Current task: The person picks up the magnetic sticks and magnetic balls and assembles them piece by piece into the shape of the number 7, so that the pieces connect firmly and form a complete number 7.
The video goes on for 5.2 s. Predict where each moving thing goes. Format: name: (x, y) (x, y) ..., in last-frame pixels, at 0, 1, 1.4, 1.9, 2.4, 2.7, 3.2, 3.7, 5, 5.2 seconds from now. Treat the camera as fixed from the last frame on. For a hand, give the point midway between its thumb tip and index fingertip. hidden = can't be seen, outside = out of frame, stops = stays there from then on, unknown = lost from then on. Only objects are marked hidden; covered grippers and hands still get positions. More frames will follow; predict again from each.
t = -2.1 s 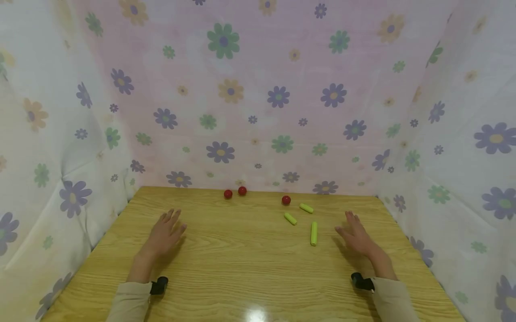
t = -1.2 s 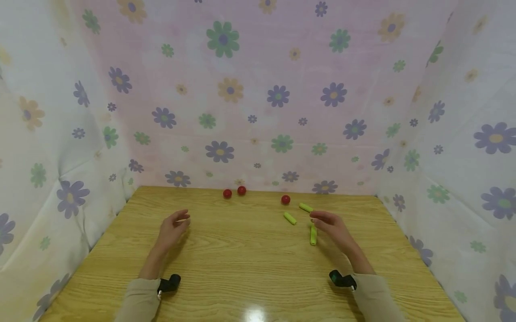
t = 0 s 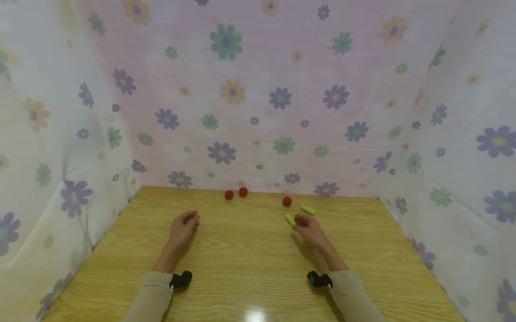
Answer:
short yellow-green magnetic stick: (291, 220) (284, 220) (283, 220) (284, 220) (283, 220) (284, 220) (283, 221) (280, 222) (272, 221) (272, 221)
red magnetic ball: (229, 195) (229, 195) (229, 195) (229, 195) (229, 195) (229, 195) (229, 195) (229, 194) (240, 197) (240, 198)
left hand: (200, 216) (212, 212) (216, 210) (221, 205) (224, 200) (226, 199) (230, 194) (234, 193) (247, 197) (247, 199)
right hand: (299, 222) (291, 223) (291, 224) (292, 223) (292, 223) (292, 223) (291, 223) (288, 223) (280, 222) (280, 221)

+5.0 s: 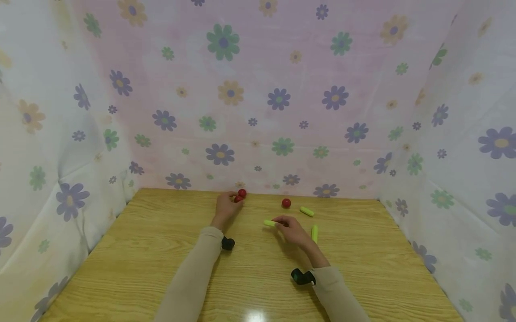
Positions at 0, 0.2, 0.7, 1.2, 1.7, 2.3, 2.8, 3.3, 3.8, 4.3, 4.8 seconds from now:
short yellow-green magnetic stick: (271, 224) (271, 224) (270, 224) (270, 221) (269, 221) (262, 218) (258, 217) stops
red magnetic ball: (239, 199) (239, 200) (239, 203) (239, 207) (241, 212) (242, 214) stops
left hand: (245, 199) (246, 201) (246, 205) (245, 207) (246, 213) (248, 215) stops
right hand: (279, 224) (279, 223) (277, 224) (278, 222) (278, 221) (271, 218) (267, 216) stops

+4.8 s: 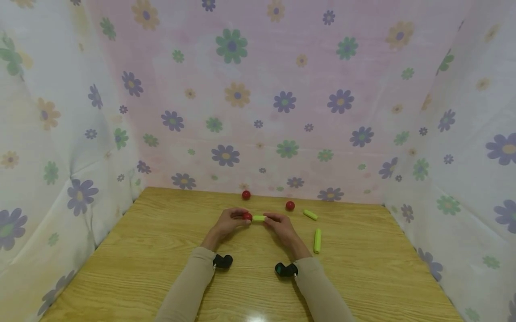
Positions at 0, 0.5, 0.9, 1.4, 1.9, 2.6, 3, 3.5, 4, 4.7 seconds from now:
red magnetic ball: (290, 206) (290, 206) (290, 206) (290, 206) (290, 206) (290, 206) (289, 205) (288, 205) (281, 206) (275, 212)
right hand: (269, 218) (268, 220) (270, 219) (277, 214) (291, 204) (297, 200) (294, 203) (292, 205) (285, 205) (279, 211)

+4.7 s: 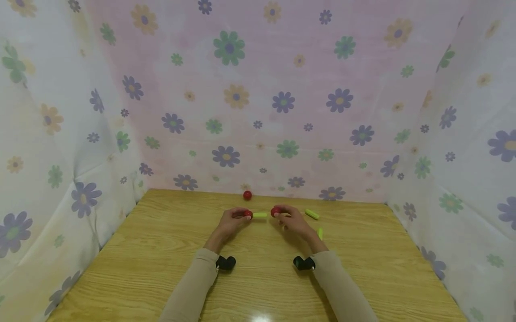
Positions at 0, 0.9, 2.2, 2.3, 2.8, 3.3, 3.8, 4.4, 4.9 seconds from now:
right hand: (280, 211) (276, 214) (279, 212) (279, 212) (280, 215) (280, 217) (282, 216) (290, 204) (302, 211)

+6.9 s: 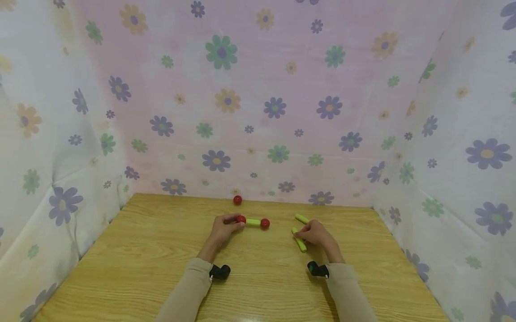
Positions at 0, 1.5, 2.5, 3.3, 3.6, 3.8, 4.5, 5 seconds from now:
long yellow-green magnetic stick: (299, 240) (289, 228) (269, 238) (263, 239) stops
right hand: (304, 240) (292, 225) (274, 235) (268, 236) stops

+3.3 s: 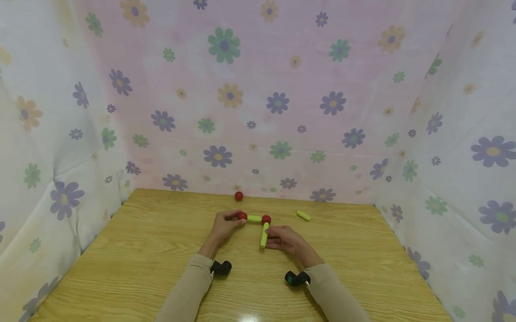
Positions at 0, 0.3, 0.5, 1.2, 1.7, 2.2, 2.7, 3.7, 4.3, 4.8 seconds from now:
right hand: (270, 232) (269, 232) (268, 231) (269, 230) (268, 231) (269, 232) (269, 232) (278, 227) (294, 221) (306, 216)

